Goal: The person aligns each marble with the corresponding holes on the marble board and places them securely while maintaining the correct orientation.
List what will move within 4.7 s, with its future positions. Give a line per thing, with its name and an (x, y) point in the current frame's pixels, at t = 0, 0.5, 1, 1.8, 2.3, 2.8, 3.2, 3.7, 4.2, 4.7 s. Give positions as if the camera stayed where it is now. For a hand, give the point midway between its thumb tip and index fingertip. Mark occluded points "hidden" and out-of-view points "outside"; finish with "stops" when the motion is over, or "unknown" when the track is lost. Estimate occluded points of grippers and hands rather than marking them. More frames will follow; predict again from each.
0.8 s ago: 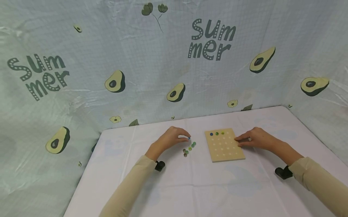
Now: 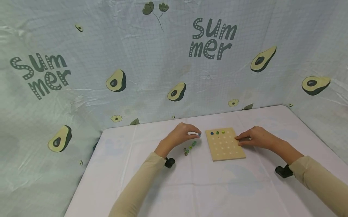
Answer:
blue glass marble: (200, 135) (202, 134) (203, 132) (214, 130) (218, 127) (221, 126) (228, 128) (229, 130) stops
left hand: (198, 136) (199, 135) (201, 133) (211, 131) (216, 129) (220, 126) (226, 128) (228, 130) stops

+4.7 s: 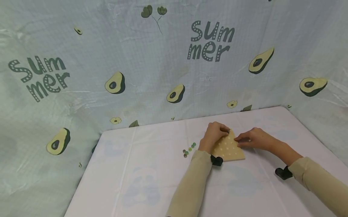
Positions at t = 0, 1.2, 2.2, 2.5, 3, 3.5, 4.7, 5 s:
dark brown glass marble: (184, 151) (184, 151) (184, 151) (184, 151) (184, 151) (184, 151) (186, 145) (186, 143)
left hand: (227, 132) (186, 139) (181, 152) (181, 151) (182, 151) (181, 151) (183, 145) (184, 144)

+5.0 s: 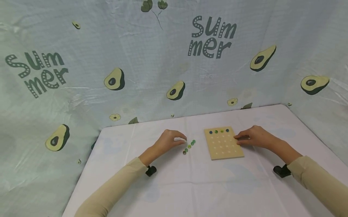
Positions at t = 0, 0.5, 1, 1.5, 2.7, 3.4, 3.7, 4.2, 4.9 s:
dark brown glass marble: (186, 141) (190, 141) (198, 137) (205, 134) (209, 132) (211, 135) stops
left hand: (184, 141) (188, 141) (196, 137) (203, 134) (207, 133) (210, 136) (210, 136) (210, 137) (189, 136)

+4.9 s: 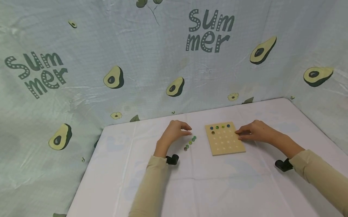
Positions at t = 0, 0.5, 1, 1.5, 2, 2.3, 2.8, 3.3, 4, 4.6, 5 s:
red-brown glass marble: (185, 149) (185, 149) (185, 149) (186, 149) (185, 149) (184, 149) (184, 150) (185, 148) (191, 139) (194, 137) (194, 137)
left hand: (189, 132) (181, 144) (183, 150) (184, 150) (183, 150) (182, 150) (182, 151) (183, 149) (189, 140) (192, 138) (192, 138)

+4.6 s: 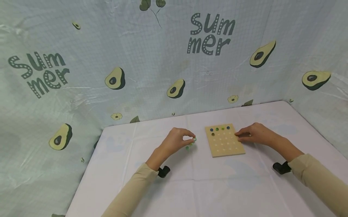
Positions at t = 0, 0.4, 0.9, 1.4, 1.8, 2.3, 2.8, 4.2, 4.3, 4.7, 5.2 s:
red-brown glass marble: (195, 139) (195, 138) (196, 138) (198, 137) (200, 137) (202, 137) (206, 133) (217, 129) (217, 130) (218, 131) (218, 132)

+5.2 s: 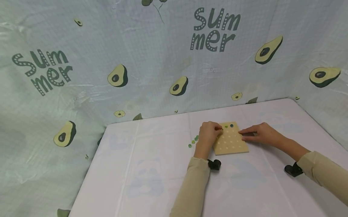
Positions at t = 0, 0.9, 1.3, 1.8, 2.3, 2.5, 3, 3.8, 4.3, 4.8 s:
left hand: (220, 130) (220, 130) (220, 130) (201, 130) (186, 145) (188, 145) (188, 147) (189, 147) (188, 147) (188, 143)

